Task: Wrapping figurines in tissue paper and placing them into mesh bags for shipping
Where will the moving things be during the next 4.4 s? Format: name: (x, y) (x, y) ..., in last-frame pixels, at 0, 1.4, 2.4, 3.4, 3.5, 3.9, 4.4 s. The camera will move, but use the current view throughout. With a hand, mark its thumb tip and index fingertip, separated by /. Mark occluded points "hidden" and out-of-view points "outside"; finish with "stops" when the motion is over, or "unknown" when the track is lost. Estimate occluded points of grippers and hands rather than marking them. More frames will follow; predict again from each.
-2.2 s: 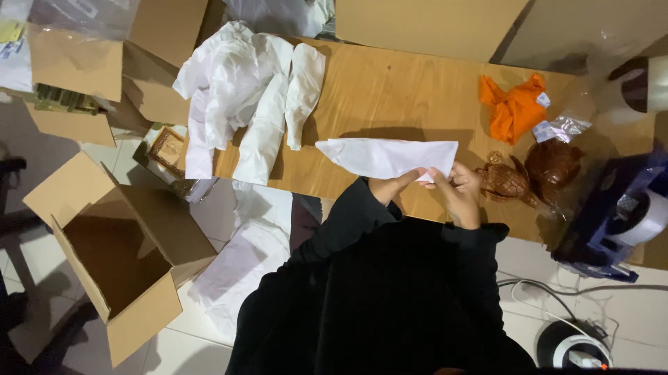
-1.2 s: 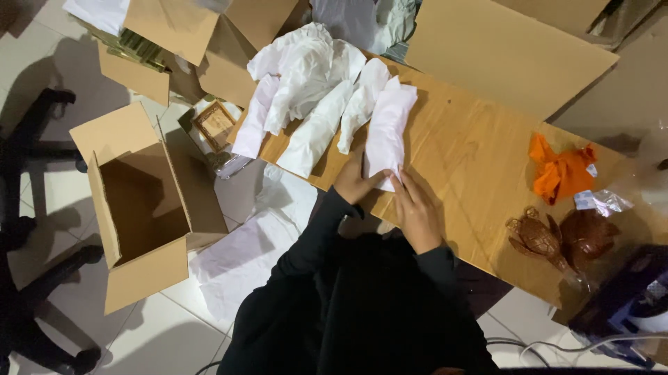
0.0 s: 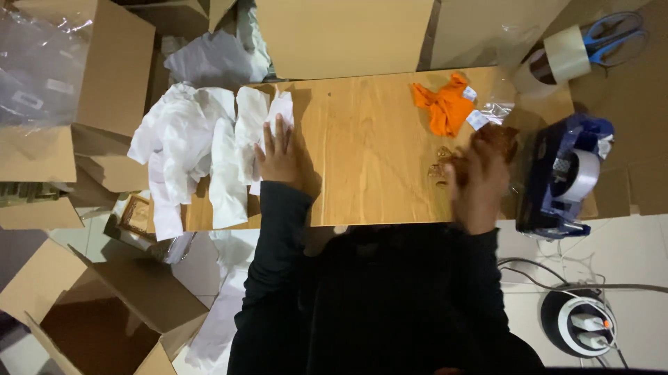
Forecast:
folded white tissue paper: (279, 123) (273, 146) stops
carved wooden turtle figurine: (451, 170) (393, 162) (374, 110) (374, 108) (376, 109) (370, 100) (367, 98)
orange cloth: (445, 105) (429, 94) (378, 93) (390, 91) (391, 91) (382, 100) (377, 95)
left hand: (287, 157)/(293, 127) (411, 180)/(404, 160) (379, 115)/(370, 98) (378, 90)/(370, 87) (379, 89)/(372, 88) (360, 82)/(357, 90) (354, 83)/(355, 93)
right hand: (447, 164)/(464, 150) (430, 113)/(442, 93) (374, 89)/(369, 77) (397, 70)/(390, 80) (402, 68)/(392, 75) (371, 84)/(377, 70) (374, 87)/(371, 78)

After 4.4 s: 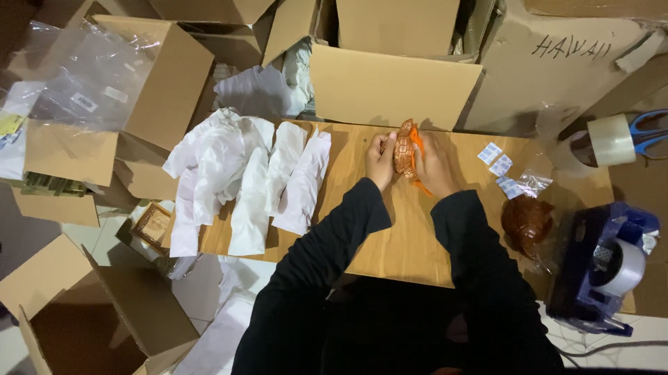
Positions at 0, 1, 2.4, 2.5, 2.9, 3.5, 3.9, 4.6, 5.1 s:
carved wooden turtle figurine: (403, 150) (399, 143) (414, 159) (417, 163) (415, 171) (411, 157) (405, 154) (402, 144) (411, 143)
orange cloth: (416, 151) (421, 162) (439, 150) (442, 145) (427, 166) (425, 144) (417, 155) (420, 155) (427, 158)
left hand: (394, 136)/(393, 144) (385, 130)/(386, 138) (410, 142)/(404, 148) (417, 147)/(406, 150) (422, 158)/(413, 155) (401, 136)/(400, 143) (399, 135)/(395, 143) (383, 133)/(396, 127) (404, 122)/(408, 123)
right hand: (414, 144)/(413, 134) (412, 140)/(409, 136) (452, 125)/(445, 121) (460, 121)/(451, 117) (432, 132)/(439, 161) (433, 128)/(425, 119) (416, 138)/(412, 147) (426, 139)/(421, 157) (434, 133)/(429, 129)

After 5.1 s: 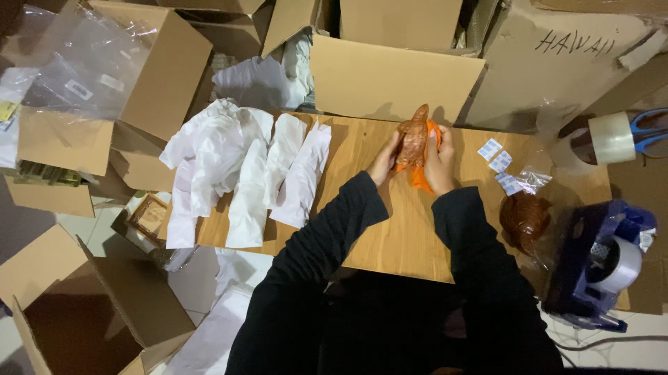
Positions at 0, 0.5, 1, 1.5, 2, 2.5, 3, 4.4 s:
carved wooden turtle figurine: (412, 141) (410, 136) (394, 146) (395, 150) (400, 151) (402, 138) (404, 142) (400, 151)
orange cloth: (428, 156) (431, 149) (403, 113) (396, 114) (408, 117) (448, 158) (418, 164) (406, 152)
left hand: (406, 119)/(410, 120) (412, 130)/(413, 125) (391, 127)/(407, 127) (387, 124)/(406, 131) (391, 131)/(407, 139) (385, 121)/(407, 121) (395, 116)/(409, 119) (399, 129)/(412, 126)
right hand: (435, 131)/(431, 127) (447, 126)/(429, 139) (396, 149)/(395, 127) (403, 145)/(395, 124) (414, 145)/(408, 128) (475, 131)/(481, 129) (422, 138)/(432, 140) (413, 142)/(409, 124)

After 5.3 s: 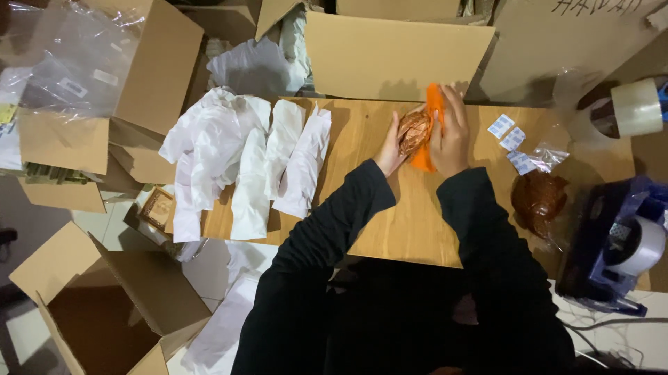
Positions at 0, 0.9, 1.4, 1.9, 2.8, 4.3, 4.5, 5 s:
carved wooden turtle figurine: (414, 130) (413, 137) (407, 141) (424, 129) (417, 130) (400, 114) (406, 140) (402, 119)
orange cloth: (431, 126) (419, 128) (407, 129) (456, 113) (462, 117) (383, 136) (410, 124) (397, 134)
left hand: (400, 97)/(415, 102) (414, 109)/(421, 111) (410, 109)/(417, 107) (409, 122)/(443, 106) (433, 118)/(423, 111) (386, 123)/(409, 114) (394, 104)/(416, 107) (381, 103)/(412, 106)
right hand: (440, 111)/(437, 91) (423, 119)/(420, 110) (412, 128)/(404, 121) (465, 111)/(458, 97) (482, 95)/(481, 80) (394, 138)/(385, 118) (412, 127)/(405, 103) (407, 135)/(397, 123)

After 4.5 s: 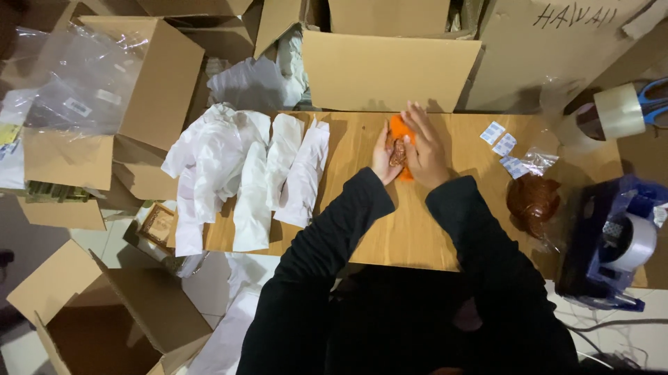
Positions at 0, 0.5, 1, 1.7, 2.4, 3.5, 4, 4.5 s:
carved wooden turtle figurine: (398, 150) (393, 131) (392, 131) (388, 129) (389, 130) (396, 142) (397, 140) (403, 136)
orange cloth: (401, 134) (389, 144) (390, 149) (385, 161) (382, 160) (406, 148) (409, 142) (427, 134)
right hand: (403, 137)/(395, 115) (399, 145)/(388, 134) (401, 147)/(387, 143) (395, 155)/(380, 147) (397, 159)/(381, 154) (418, 144)/(401, 137) (417, 141)/(410, 129) (430, 126)/(432, 110)

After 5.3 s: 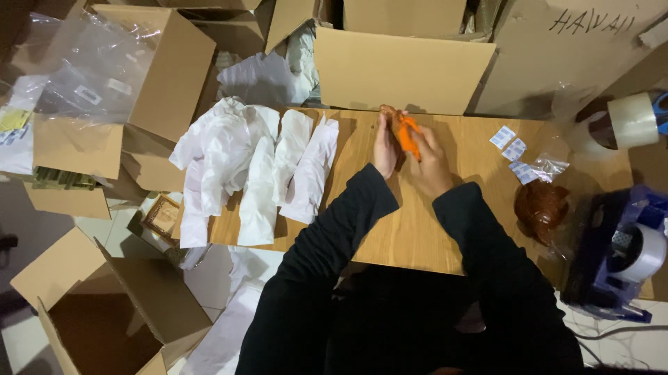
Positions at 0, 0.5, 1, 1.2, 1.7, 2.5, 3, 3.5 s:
carved wooden turtle figurine: (395, 127) (402, 129) (416, 137) (414, 143) (408, 151) (405, 147) (403, 141) (409, 144)
orange cloth: (408, 136) (430, 143) (441, 141) (444, 138) (418, 139) (417, 138) (435, 132) (425, 138)
left hand: (384, 113)/(397, 108) (412, 119)/(390, 107) (415, 120)/(407, 125) (414, 115)/(409, 127) (406, 121)/(407, 132) (398, 121)/(398, 134) (389, 115)/(391, 127) (402, 115)/(400, 126)
right hand: (408, 147)/(407, 127) (419, 132)/(421, 129) (434, 126)/(432, 126) (447, 120)/(449, 119) (424, 137)/(415, 125) (425, 140)/(418, 124) (443, 131)/(440, 119) (429, 129)/(426, 118)

